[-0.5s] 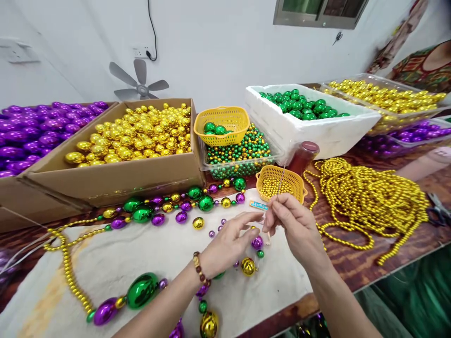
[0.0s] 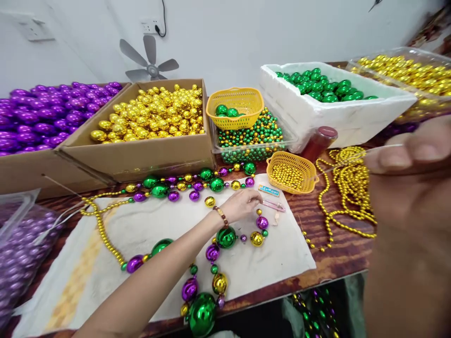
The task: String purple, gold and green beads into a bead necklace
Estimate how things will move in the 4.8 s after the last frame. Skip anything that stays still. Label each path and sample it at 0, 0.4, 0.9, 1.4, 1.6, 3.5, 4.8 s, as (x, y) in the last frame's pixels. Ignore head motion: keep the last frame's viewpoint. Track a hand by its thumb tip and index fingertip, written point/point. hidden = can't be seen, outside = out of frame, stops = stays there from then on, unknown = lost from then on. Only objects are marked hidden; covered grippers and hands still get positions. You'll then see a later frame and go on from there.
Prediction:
long beading needle: hidden hidden (323, 157) (318, 172) (313, 171) (280, 203) (257, 209)
purple, gold and green bead strand: (226, 238) (226, 238) (226, 238) (235, 239) stops
large green bead: hidden hidden hidden hidden hidden (247, 137) (242, 176)
left hand: (258, 202)/(264, 205) (246, 204)/(249, 194) (215, 238)/(221, 222) (246, 240)/(238, 233) (253, 242)/(240, 235) (242, 124)/(249, 128) (236, 168)/(246, 171)

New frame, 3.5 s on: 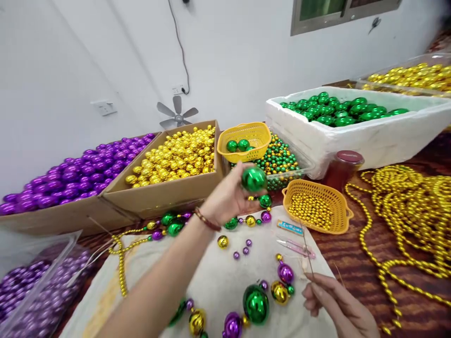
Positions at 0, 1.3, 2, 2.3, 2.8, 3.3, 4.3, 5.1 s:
long beading needle: (307, 252) (277, 259) (280, 262) (285, 262) (290, 247) (285, 249) (281, 250) (280, 236)
large green bead: (254, 179) (254, 217) (256, 217) (278, 242) (301, 257) (296, 263) (297, 269) (283, 239)
small purple bead: (236, 255) (236, 255) (236, 255) (236, 255) (236, 255) (237, 246) (258, 224) (273, 229)
left hand: (246, 169)/(256, 169) (248, 209)/(259, 210) (249, 210)/(260, 211) (269, 237)/(273, 225) (277, 259)/(281, 245) (248, 247)/(250, 243) (255, 222)/(259, 217) (272, 217)/(276, 218)
right hand: (316, 290)/(307, 278) (308, 310)/(293, 300) (304, 305)/(291, 296) (298, 286)/(289, 283) (314, 280)/(308, 281) (310, 280)/(307, 291) (316, 285)/(314, 297) (298, 247)/(297, 254)

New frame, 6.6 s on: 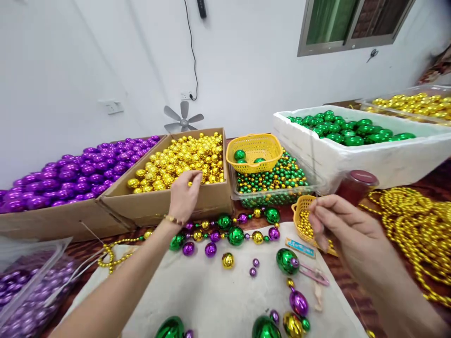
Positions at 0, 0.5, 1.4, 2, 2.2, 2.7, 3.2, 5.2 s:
long beading needle: (314, 169) (308, 198) (289, 238) (272, 284) (273, 289) (273, 276) (292, 241) (271, 257)
small purple bead: (289, 273) (293, 296) stops
medium gold bead: hidden hidden (248, 247) (244, 238) (244, 239) (274, 276) (300, 266) (284, 280)
left hand: (203, 177)/(205, 176) (207, 167)/(199, 165) (245, 246)/(247, 232) (238, 237)/(242, 234) (238, 239)/(242, 234) (263, 270)/(263, 249) (259, 254)/(264, 253) (250, 225)/(255, 223)
right hand: (317, 211)/(314, 212) (321, 239)/(310, 231) (321, 285)/(310, 284) (301, 329)/outside (300, 330)/(289, 335) (290, 299)/(281, 303) (313, 292)/(305, 294) (301, 306)/(292, 303)

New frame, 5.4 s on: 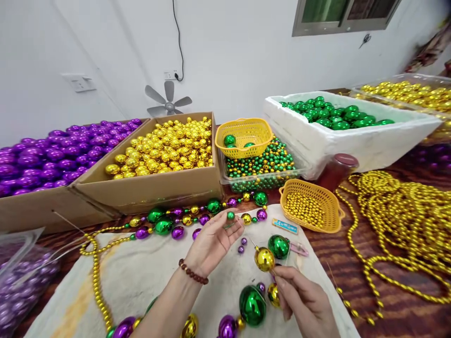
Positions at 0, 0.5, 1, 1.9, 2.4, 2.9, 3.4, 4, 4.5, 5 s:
long beading needle: (254, 245) (252, 246) (260, 235) (242, 244) (238, 244) (240, 248) (240, 245) (247, 245) (275, 234) (282, 241)
medium gold bead: (265, 259) (265, 262) (269, 256) (259, 268) (257, 270) (258, 272) (258, 270) (260, 267) (280, 251) (288, 257)
small green bead: (230, 216) (233, 220) (262, 239) (248, 252) (245, 254) (246, 256) (247, 253) (249, 249) (276, 239) (280, 241)
medium purple bead: (197, 234) (197, 234) (197, 234) (210, 228) (218, 228) (221, 220) (225, 222) (242, 236) (273, 226) (280, 234)
left hand: (227, 215)/(233, 210) (230, 218)/(235, 215) (233, 244)/(237, 238) (209, 228)/(211, 219) (212, 221)/(220, 216) (215, 218)/(218, 211) (222, 224)/(225, 208) (239, 239)/(242, 222) (242, 224)/(246, 218) (245, 167)/(244, 168)
right hand: (278, 276)/(271, 276) (281, 279)/(271, 280) (276, 272)/(271, 278) (270, 279)/(267, 289) (269, 282)/(266, 292) (270, 284)/(267, 296) (269, 281)/(266, 294) (268, 280)/(265, 288) (284, 259)/(282, 266) (295, 264)/(290, 273)

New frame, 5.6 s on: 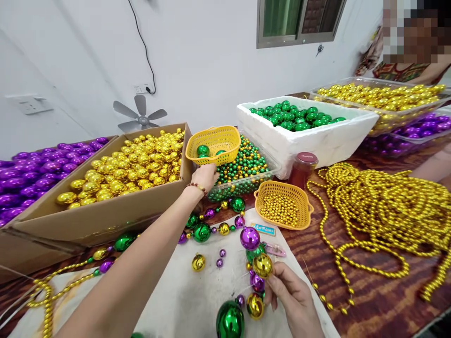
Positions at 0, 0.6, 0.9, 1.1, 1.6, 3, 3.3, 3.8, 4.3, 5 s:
long beading needle: (254, 247) (229, 251) (225, 253) (225, 255) (218, 261) (248, 230) (268, 214) (292, 200) (329, 189) (342, 128)
purple, gold and green bead strand: (230, 320) (230, 320) (230, 320) (230, 320) (230, 320) (230, 320) (230, 320) (229, 331) outside outside
large green bead: (256, 256) (256, 256) (256, 256) (256, 256) (256, 256) (256, 256) (256, 256) (257, 258) (251, 251) (270, 267)
medium gold bead: (263, 265) (249, 271) (248, 273) (249, 273) (239, 272) hidden (244, 268) hidden hidden (251, 271)
small green bead: (258, 251) (238, 256) (236, 257) (236, 258) (225, 260) hidden hidden hidden hidden hidden
medium purple bead: (250, 238) (226, 245) (223, 247) (223, 247) (211, 253) hidden (243, 257) hidden hidden (241, 271)
small gold bead: hidden (204, 225) (198, 228) (198, 228) (192, 246) hidden hidden (269, 222) hidden hidden
left hand: (219, 174)/(218, 173) (199, 224)/(207, 216) (193, 227)/(203, 217) (194, 228)/(202, 221) (192, 237)/(201, 236) (249, 235)/(251, 228) (249, 235)/(254, 246) (271, 231)/(272, 245) (296, 223)/(294, 237) (245, 256)/(254, 258)
right hand: (270, 273)/(266, 285) (255, 283)/(255, 297) (253, 284)/(254, 300) (254, 285)/(256, 302) (242, 282)/(243, 292) (253, 231)/(254, 239) (259, 209)/(260, 213) (275, 212)/(275, 215) (313, 200)/(311, 202) (327, 154)/(323, 162)

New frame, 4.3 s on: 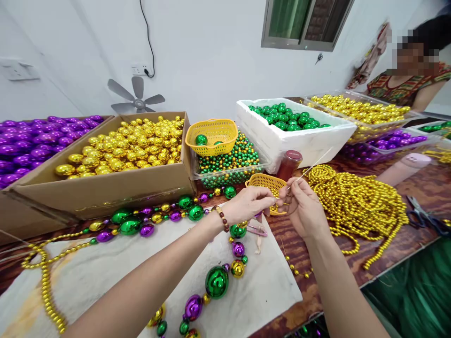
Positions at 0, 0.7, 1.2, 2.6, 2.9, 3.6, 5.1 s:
long beading needle: (303, 176) (310, 126) (224, 185) hidden hidden (189, 245) (184, 253)
purple, gold and green bead strand: (216, 282) (213, 288) (215, 286) (208, 286) stops
large green bead: (238, 228) (253, 240) (246, 251) stops
medium gold bead: hidden (237, 239) (218, 260) (218, 260) (218, 260) (218, 260) hidden
medium purple bead: hidden (230, 238) (195, 270) stops
large green bead: hidden hidden hidden (201, 133) (171, 176) (155, 220) (157, 232)
left hand: (276, 200)/(274, 211) (234, 225)/(241, 229) (190, 261)/(193, 267) (205, 129)/(205, 130) (164, 166)/(182, 165) (150, 215)/(156, 207) (152, 230)/(155, 213)
right hand: (291, 183)/(290, 185) (300, 144)/(297, 149) (224, 192)/(220, 198) unknown

